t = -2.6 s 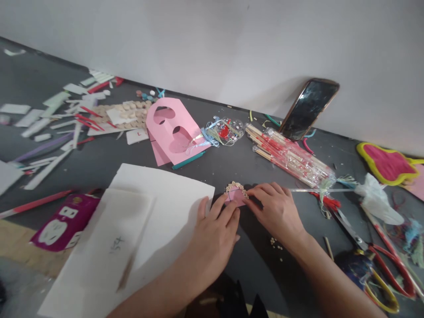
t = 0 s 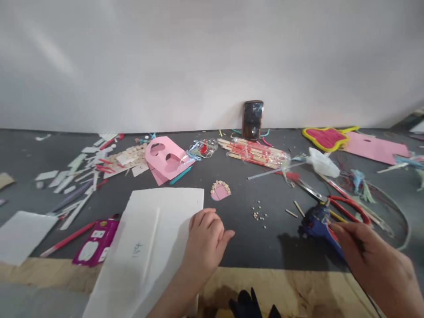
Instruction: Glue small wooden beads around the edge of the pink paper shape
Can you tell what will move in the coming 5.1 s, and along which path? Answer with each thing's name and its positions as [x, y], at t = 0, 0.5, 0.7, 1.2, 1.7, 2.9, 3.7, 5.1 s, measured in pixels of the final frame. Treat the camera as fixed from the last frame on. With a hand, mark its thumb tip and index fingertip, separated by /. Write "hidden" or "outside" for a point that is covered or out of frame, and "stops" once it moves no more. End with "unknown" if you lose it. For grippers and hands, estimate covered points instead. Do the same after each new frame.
blue hot glue gun: [319, 228] [319, 228] [319, 228] [319, 228] [319, 228] [319, 228] [321, 235] [395, 278]
left hand: [229, 230]/[223, 240] [271, 238]/[264, 247] [268, 218]/[270, 219] [253, 205]/[260, 200] [254, 217]/[256, 216] [252, 223]/[254, 227] [244, 224]/[251, 221] [210, 255]/[206, 232]

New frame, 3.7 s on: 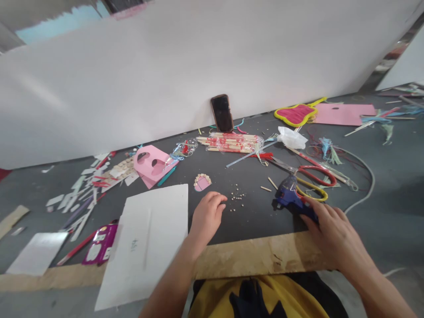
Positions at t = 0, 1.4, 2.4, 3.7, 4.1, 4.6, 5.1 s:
blue hot glue gun: [291, 201] [348, 221] hidden [284, 243] [277, 244] [277, 246] [278, 247]
left hand: [221, 204]/[228, 201] [195, 237]/[190, 218] [226, 209]/[230, 200] [236, 206]/[238, 209] [238, 208]/[237, 213] stops
right hand: [305, 213]/[304, 197] [323, 221]/[318, 214] unknown

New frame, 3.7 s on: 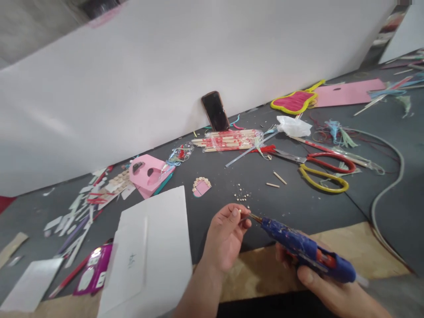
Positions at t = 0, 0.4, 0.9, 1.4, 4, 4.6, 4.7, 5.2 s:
blue hot glue gun: [305, 248] [296, 251] [297, 254] [299, 255] [303, 244] [310, 226] [312, 224] [337, 197]
small wooden bead: [241, 213] [242, 214] [242, 214] [242, 214] [244, 211] [233, 223] [232, 226] [221, 227]
left hand: [239, 208]/[242, 211] [241, 209]/[242, 216] [242, 210]/[244, 217] [242, 209]/[244, 216] [239, 208]/[239, 216] [230, 222]/[230, 226] [230, 226]/[230, 229] [219, 225]/[220, 233]
right hand: [294, 267]/[280, 256] [283, 269]/[280, 261] [284, 269]/[277, 248] [284, 270]/[276, 252] [294, 260]/[283, 253] [331, 270]/[286, 228] [327, 270]/[288, 223] [322, 221]/[340, 177]

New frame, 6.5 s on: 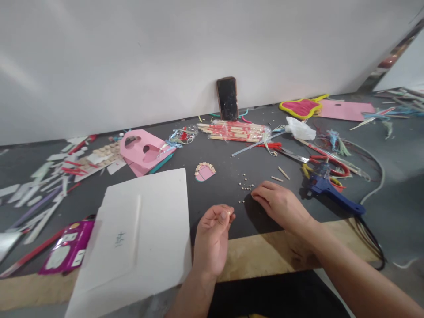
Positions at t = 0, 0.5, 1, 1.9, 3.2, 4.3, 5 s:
small wooden bead: [229, 213] [230, 214] [239, 217] [276, 222] [273, 222] [271, 223] hidden
small wooden bead: hidden [259, 207] [264, 216] [281, 223] [277, 222] [274, 224] hidden
left hand: [227, 210]/[228, 216] [229, 211]/[229, 218] [238, 214]/[238, 221] [275, 217]/[274, 227] [274, 219]/[275, 223] [269, 220]/[269, 229] [270, 222]/[269, 233]
right hand: [257, 194]/[252, 199] [262, 205]/[260, 206] [265, 216]/[265, 215] [286, 221]/[282, 227] [279, 223]/[278, 224] [279, 222]/[276, 224] [276, 224]/[275, 231]

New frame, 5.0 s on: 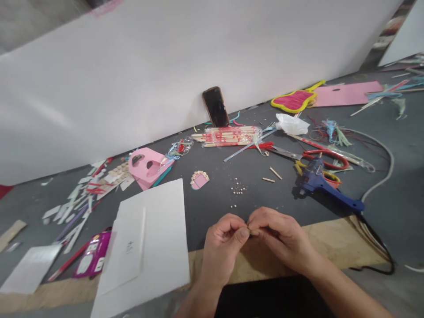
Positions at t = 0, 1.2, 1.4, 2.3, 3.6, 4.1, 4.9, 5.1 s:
left hand: [249, 226]/[250, 237] [245, 225]/[247, 233] [246, 224]/[248, 233] [223, 217]/[228, 215] [253, 212]/[257, 214] [216, 207]/[220, 207] [228, 205]/[232, 202] [232, 204]/[233, 202]
right hand: [254, 227]/[252, 234] [254, 228]/[244, 229] [253, 229]/[245, 229] [267, 208]/[260, 205] [329, 204]/[323, 202] unknown

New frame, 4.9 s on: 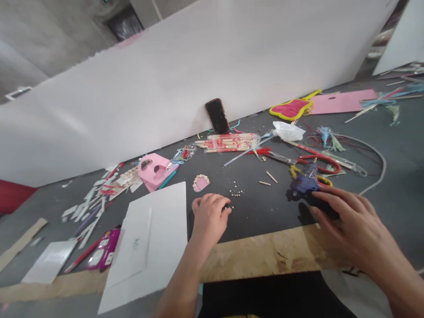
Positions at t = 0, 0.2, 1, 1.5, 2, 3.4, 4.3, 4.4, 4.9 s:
blue hot glue gun: [310, 186] [310, 186] [309, 188] [313, 185] [313, 210] [286, 220] stops
small wooden bead: hidden hidden hidden hidden [241, 191] [241, 211] stops
left hand: [225, 206]/[229, 203] [229, 205]/[230, 203] [231, 199]/[234, 202] [234, 185]/[236, 186] [238, 189]/[241, 192] [238, 208]/[239, 211] [238, 209]/[238, 212] [238, 209]/[238, 212] [234, 208]/[235, 212]
right hand: [314, 205]/[313, 192] [314, 203]/[315, 187] [313, 203]/[312, 189] [316, 193]/[316, 178] [308, 218]/[295, 218] [291, 231]/[280, 247] [289, 232]/[283, 252] [289, 234]/[283, 254] [287, 233]/[280, 246]

